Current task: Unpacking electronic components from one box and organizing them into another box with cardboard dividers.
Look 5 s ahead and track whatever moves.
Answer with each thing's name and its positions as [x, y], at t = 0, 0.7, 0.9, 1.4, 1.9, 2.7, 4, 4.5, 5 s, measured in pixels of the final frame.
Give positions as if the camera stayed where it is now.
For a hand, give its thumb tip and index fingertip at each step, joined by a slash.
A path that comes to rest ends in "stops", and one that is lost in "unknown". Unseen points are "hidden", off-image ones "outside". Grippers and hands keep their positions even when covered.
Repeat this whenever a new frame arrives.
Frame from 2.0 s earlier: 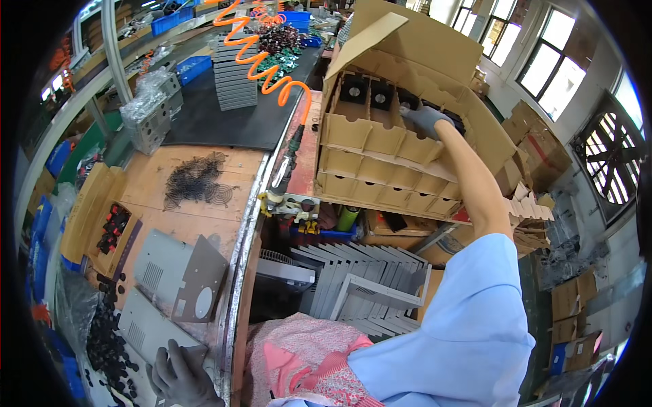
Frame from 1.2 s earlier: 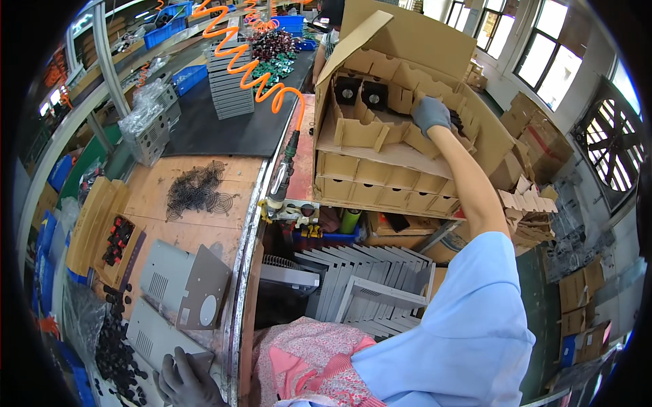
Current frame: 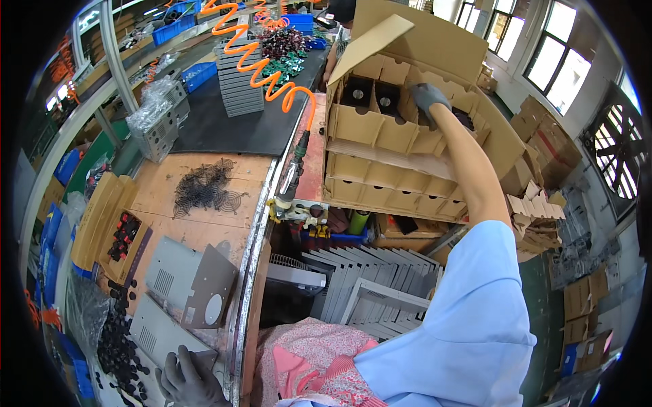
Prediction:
left hand: [189, 359]/[179, 350] [190, 360]/[179, 351] [189, 359]/[179, 350] [188, 359]/[179, 351] [188, 358]/[178, 350] [198, 358]/[186, 349] outside outside outside
right hand: [411, 89]/[417, 96] [422, 97]/[426, 90] [406, 93]/[414, 100] [417, 91]/[418, 88] [417, 102]/[424, 99] [397, 103]/[406, 93] outside outside [240, 406]/[224, 403]

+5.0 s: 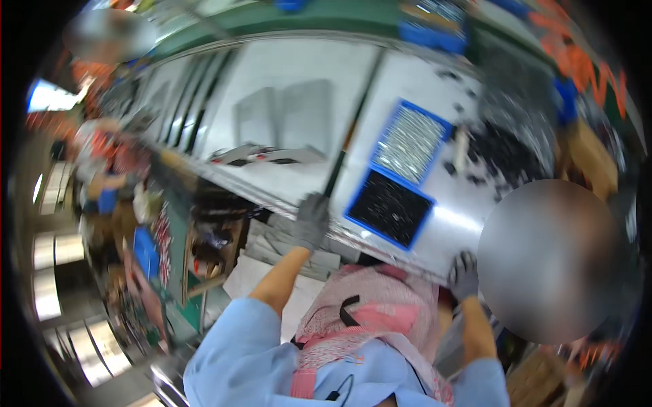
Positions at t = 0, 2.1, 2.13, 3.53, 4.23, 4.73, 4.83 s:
red stool with cardboard seat: hidden [426, 323] [426, 323] [426, 323] [418, 321] [425, 315] [426, 308]
left hand: [326, 214]/[326, 198] [284, 178]/[277, 180] [284, 178]/[277, 180] [357, 320]/[355, 313] [417, 280]/[414, 277] [438, 273]/[436, 278] [442, 263]/[439, 270]
right hand: [452, 271]/[456, 257] [449, 259]/[455, 253] [449, 259]/[455, 252] [423, 367]/[423, 363] [420, 346]/[415, 338] [431, 337]/[429, 328] [431, 331]/[429, 322]

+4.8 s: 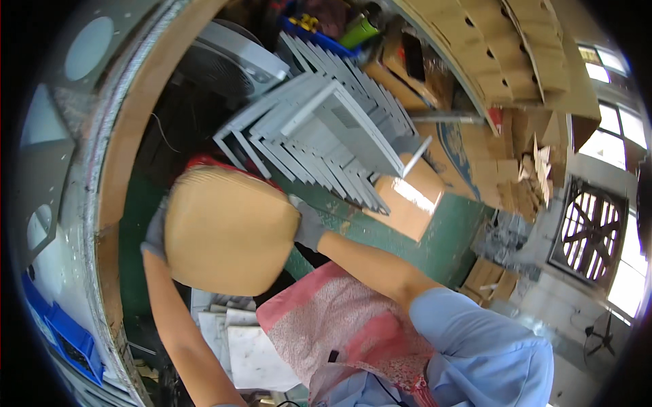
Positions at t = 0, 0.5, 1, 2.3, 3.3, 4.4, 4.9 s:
red stool with cardboard seat: [229, 230] [206, 214] [205, 213] [215, 207] stops
gray bent metal panel with vent: [260, 110] [260, 110] [260, 110] [276, 78] [255, 100] [268, 97] [282, 100]
white electric box fan: [234, 61] [234, 61] [234, 61] [234, 61] [237, 44] [248, 44] [248, 44]
left hand: [166, 200]/[185, 196] [190, 222]/[165, 200] [195, 172]/[182, 159] [231, 128]/[231, 114] [206, 58]/[205, 36] [233, 120]/[232, 135] [239, 129]/[230, 138]
right hand: [295, 198]/[278, 202] [292, 226]/[284, 229] [321, 217]/[316, 217] [321, 227]/[316, 227] [276, 110]/[266, 111] [299, 87]/[292, 81] [318, 75]/[313, 67]

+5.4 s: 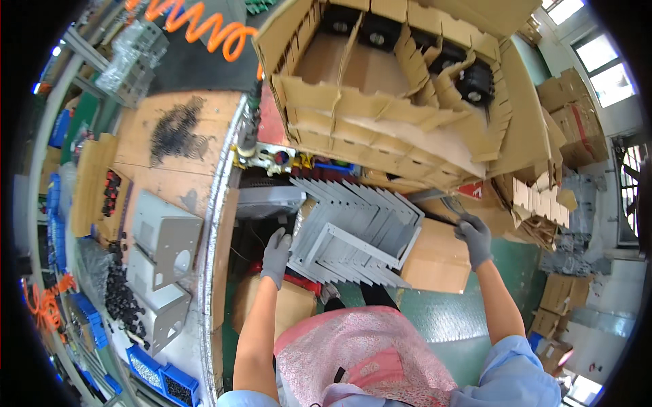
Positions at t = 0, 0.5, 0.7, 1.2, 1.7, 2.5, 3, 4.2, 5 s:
open cardboard box of black fans: [397, 92] [397, 92] [397, 92] [397, 92] [396, 97] [400, 82] [407, 72] [412, 93] [433, 76]
pneumatic screwdriver with orange coiled hose: [250, 130] [244, 115] [230, 108] [220, 113] [235, 113] stops
left hand: [286, 237]/[282, 229] [255, 120]/[235, 104] [231, 104]/[223, 100] [241, 120]/[243, 121] [320, 154]/[328, 153] [284, 110]/[277, 99] [267, 81]/[270, 67] [286, 86]/[268, 86] [269, 174]/[282, 179]
right hand: [462, 224]/[460, 217] [501, 234]/[497, 229] [505, 245]/[500, 241] [494, 193]/[492, 180] [483, 160]/[485, 156] [481, 182]/[484, 177] [470, 178]/[474, 171] [487, 171]/[485, 166] [545, 206]/[555, 174]

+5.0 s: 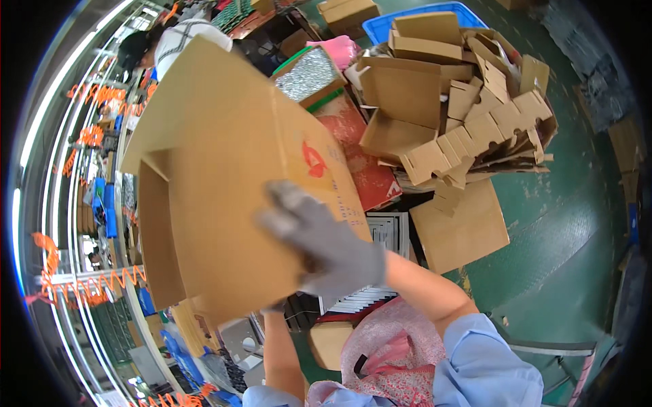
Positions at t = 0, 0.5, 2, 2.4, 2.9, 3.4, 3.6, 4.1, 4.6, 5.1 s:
open cardboard box of black fans: [250, 183] [244, 200] [267, 229] [256, 245] [289, 308] [319, 406] outside outside outside [476, 386]
left hand: [252, 286]/[268, 278] [258, 275]/[273, 259] [277, 280]/[277, 269] [274, 287]/[270, 277] [307, 340]/[304, 328] [383, 392]/[376, 389] [421, 404]/[412, 405] [486, 400]/[477, 398] [495, 379]/[491, 375] [509, 373]/[507, 367]
right hand: [301, 274]/[280, 247] [264, 161]/[274, 131] [282, 44]/[288, 54] [268, 48]/[274, 59] [306, 83]/[302, 78] [193, 224]/[204, 220] [210, 336]/[219, 325] outside outside outside

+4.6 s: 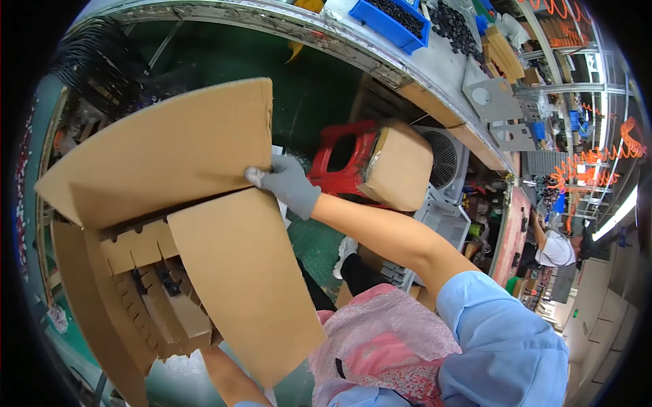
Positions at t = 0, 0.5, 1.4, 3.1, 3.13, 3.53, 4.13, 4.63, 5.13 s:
open cardboard box of black fans: [183, 254] [187, 285] [224, 263] stops
sealed cardboard box: [433, 302] [433, 302] [433, 302] [433, 302] [433, 302] [431, 308] [423, 306] [422, 310] [404, 315]
small cream utility knife: hidden [446, 7] [437, 9] [388, 367] [387, 365] [411, 318] hidden hidden hidden
left hand: [183, 311]/[188, 302] [200, 340]/[204, 333] [319, 316]/[317, 317] [359, 319]/[355, 320] [357, 318]/[353, 319] [366, 293]/[361, 282] [375, 284]/[365, 275] stops
right hand: [248, 173]/[245, 168] [358, 145]/[343, 142] [423, 13]/[421, 14] [367, 363]/[360, 364] [366, 361]/[360, 362] [394, 318]/[390, 320] [396, 315]/[396, 315] [393, 322]/[393, 322] [393, 288]/[394, 283]

